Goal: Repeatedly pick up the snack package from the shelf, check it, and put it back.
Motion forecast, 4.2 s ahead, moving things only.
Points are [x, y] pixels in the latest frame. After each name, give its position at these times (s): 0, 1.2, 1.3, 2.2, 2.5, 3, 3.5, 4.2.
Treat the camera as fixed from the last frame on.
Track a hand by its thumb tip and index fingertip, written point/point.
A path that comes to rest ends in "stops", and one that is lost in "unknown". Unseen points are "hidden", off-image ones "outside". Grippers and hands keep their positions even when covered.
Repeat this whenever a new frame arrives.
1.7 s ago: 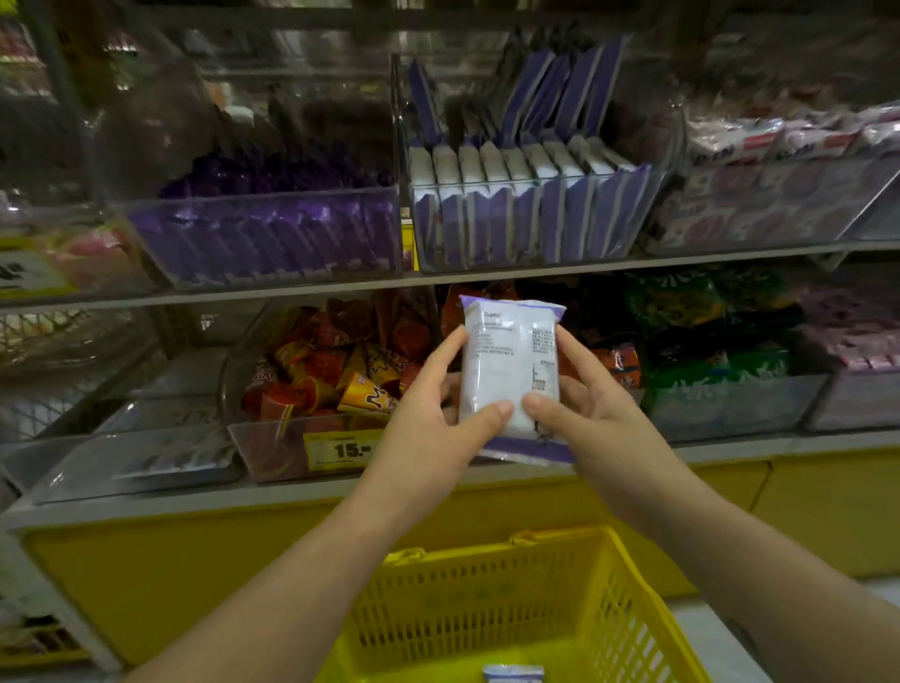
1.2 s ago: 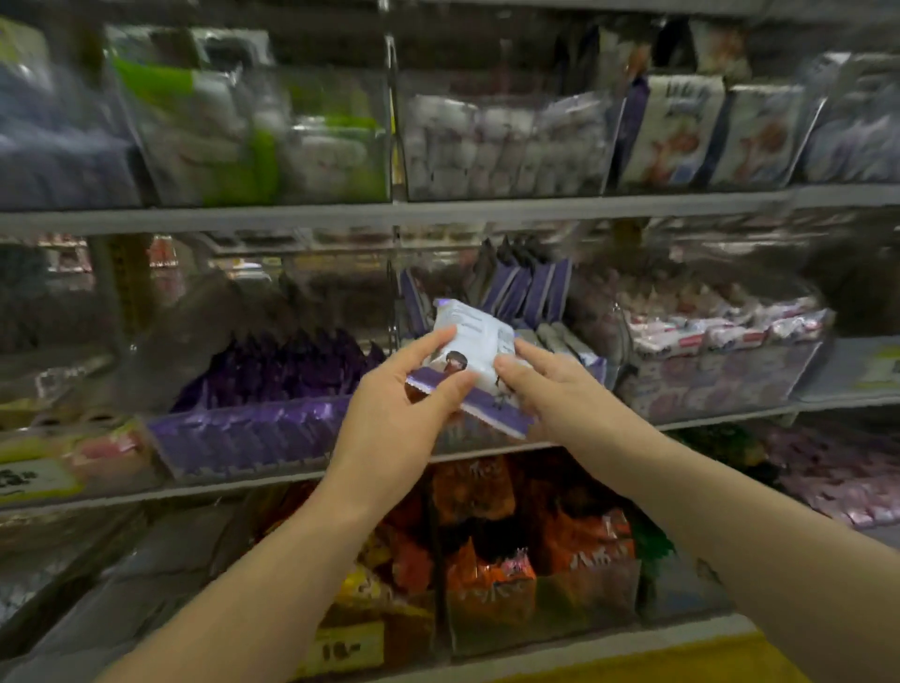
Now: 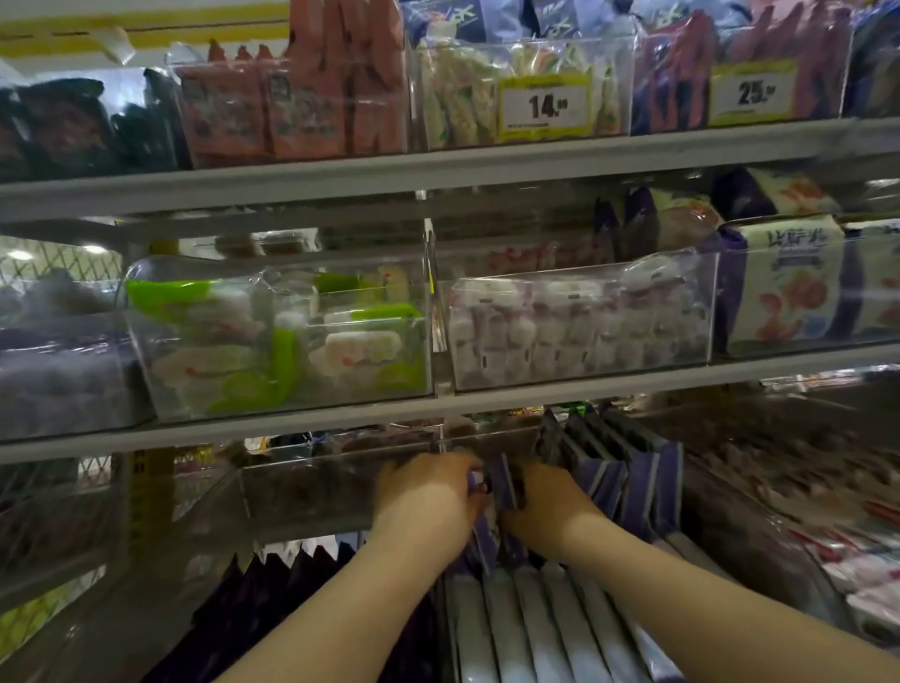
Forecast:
purple and white seaweed roll packet: [499, 486] [510, 514] [508, 513] [503, 517] stops
purple and white seaweed roll packet: [551, 448] [541, 467] [542, 465] [610, 545] outside outside outside outside
left hand: [488, 481]/[488, 458] [499, 506]/[517, 461] [498, 508]/[516, 463] [531, 528]/[556, 573] outside outside outside outside
right hand: [495, 496]/[484, 469] [553, 478]/[545, 420] [557, 476]/[550, 416] [631, 592]/[625, 504] outside outside outside outside

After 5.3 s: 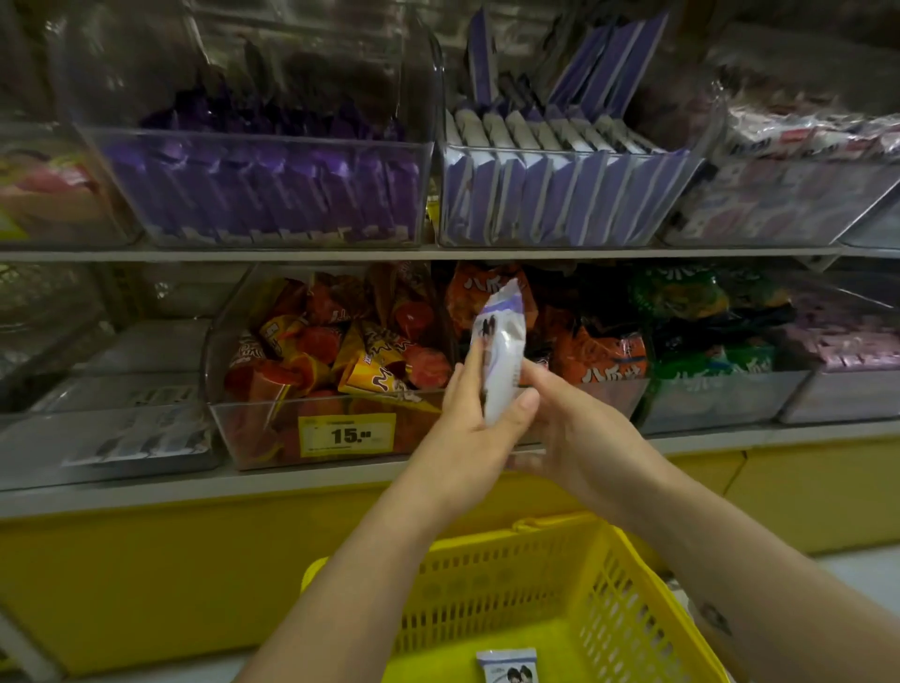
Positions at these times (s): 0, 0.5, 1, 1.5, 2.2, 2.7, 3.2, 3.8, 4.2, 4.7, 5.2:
purple and white seaweed roll packet: [501, 359] [528, 400] [486, 364] [481, 361] [507, 381] [499, 359] [489, 361] [484, 384] [499, 257] outside [444, 6]
left hand: [538, 383]/[490, 319] [498, 392]/[478, 325] [453, 377]/[455, 333] [447, 368]/[431, 340] [517, 376]/[469, 331] [473, 367]/[449, 339] [512, 416]/[471, 338] [447, 372]/[461, 370] [499, 311]/[463, 216] outside [452, 39]/outside
right hand: [518, 367]/[476, 353] [534, 383]/[546, 319] [532, 437]/[517, 349] [548, 399]/[542, 366] [548, 420]/[515, 390] [523, 404]/[547, 381] [502, 394]/[522, 356] [491, 412]/[490, 369] [540, 270]/[536, 201] [506, 62]/outside [438, 40]/outside

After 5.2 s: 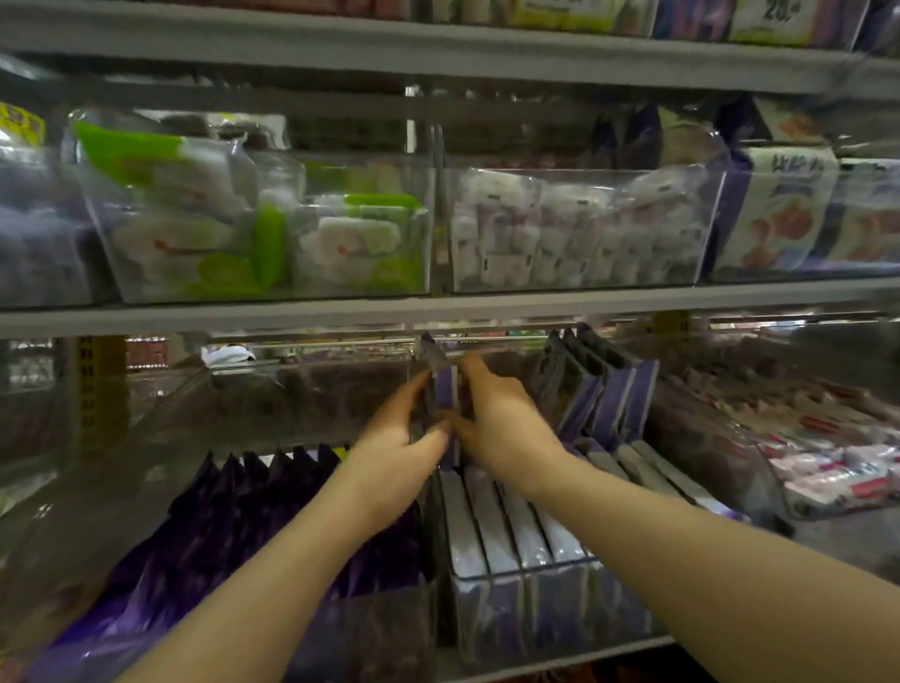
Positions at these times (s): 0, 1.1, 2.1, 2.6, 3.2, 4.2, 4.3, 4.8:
purple and white seaweed roll packet: [440, 387] [447, 404] [441, 399] stops
purple and white seaweed roll packet: [553, 383] [553, 383] [567, 384] [695, 575] outside outside outside outside
left hand: [451, 416]/[453, 366] [478, 399]/[500, 353] [478, 405]/[495, 370] [536, 454]/[514, 531] outside outside outside outside
right hand: [438, 411]/[443, 370] [498, 436]/[504, 433] [590, 345]/[587, 361] [761, 459]/[757, 471] outside outside outside outside

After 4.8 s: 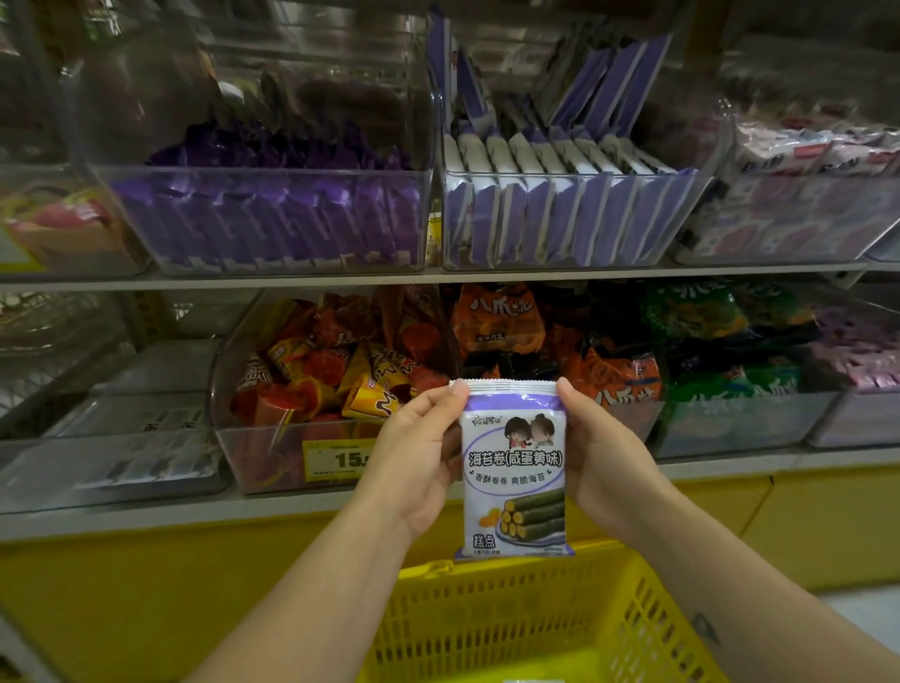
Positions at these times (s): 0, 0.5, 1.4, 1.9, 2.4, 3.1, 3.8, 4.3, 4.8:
purple and white seaweed roll packet: [513, 469] [526, 422] [503, 399] [508, 417] [465, 370] [471, 380] [501, 405] [493, 397] [485, 377]
left hand: [469, 383]/[480, 395] [493, 427]/[513, 407] [518, 423]/[517, 376] [486, 405]/[468, 347] [423, 372]/[425, 338] [441, 362]/[416, 342] [482, 398]/[465, 380] [488, 421]/[440, 343] [450, 362]/[454, 326]
right hand: [547, 383]/[500, 406] [547, 420]/[506, 427] [518, 399]/[510, 389] [514, 435]/[543, 350] [519, 428]/[535, 359] [552, 402]/[539, 401] [514, 407]/[508, 403] [497, 422]/[486, 383] [507, 386]/[485, 352]

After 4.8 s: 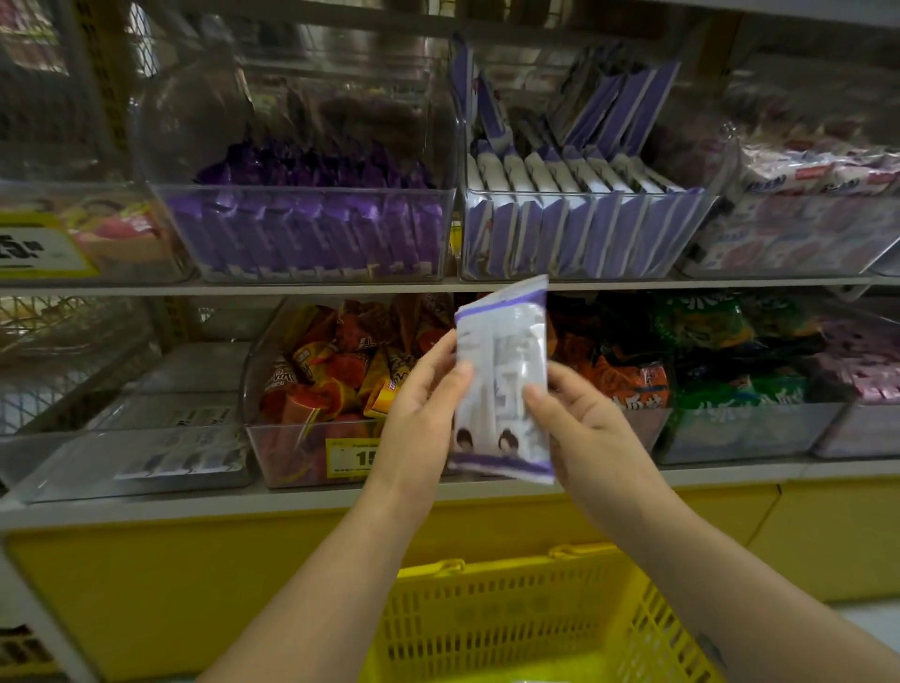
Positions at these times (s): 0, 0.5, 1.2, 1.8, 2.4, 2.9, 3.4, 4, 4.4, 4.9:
purple and white seaweed roll packet: [502, 380] [544, 186] [511, 14] [511, 51] [507, 75] [500, 110] [492, 136] hidden hidden hidden
left hand: [470, 365]/[475, 332] [528, 197]/[494, 129] [509, 78]/outside [531, 72]/[534, 64] [521, 84]/[514, 86] [515, 90]/[521, 80] [496, 140]/[480, 131] [506, 95]/[506, 99] [502, 100]/[511, 99] [498, 94]/[501, 101]
right hand: [524, 388]/[503, 356] [571, 204]/[599, 153] [471, 138]/[469, 89] [514, 118]/[496, 84] [523, 124]/[506, 95] [520, 122]/[510, 88] [520, 124]/[506, 96] [575, 110]/[582, 85] [570, 98]/[580, 33] [614, 56]/[598, 46]

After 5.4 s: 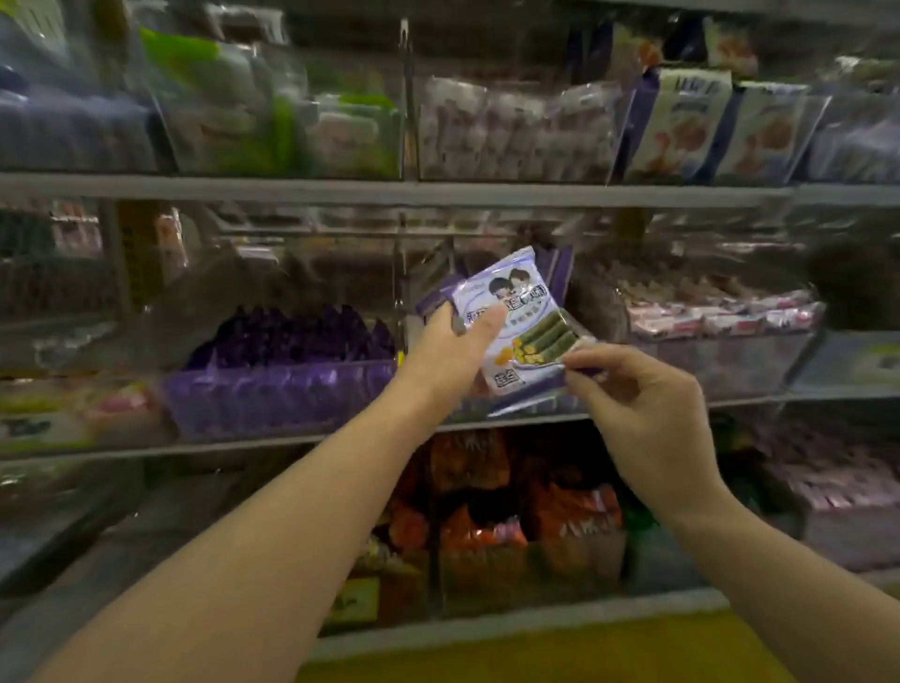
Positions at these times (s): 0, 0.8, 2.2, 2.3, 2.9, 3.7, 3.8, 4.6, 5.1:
purple and white seaweed roll packet: [517, 331] [491, 639] [510, 583] [510, 581] [473, 563] [500, 566] [486, 552] [489, 572] [505, 577]
left hand: [502, 313]/[499, 309] [459, 578]/[473, 573] [473, 650]/[483, 581] [470, 659]/[484, 574] [472, 595]/[488, 550] [465, 590]/[459, 515] [452, 584]/[451, 514] [478, 606]/[481, 549] [463, 588]/[452, 535]
right hand: [564, 377]/[561, 354] [496, 598]/[479, 580] [507, 590]/[475, 590] [509, 587]/[476, 588] [488, 573]/[483, 535] [510, 549]/[503, 489] [505, 561]/[483, 525] [506, 592]/[482, 574] [510, 599]/[488, 580]

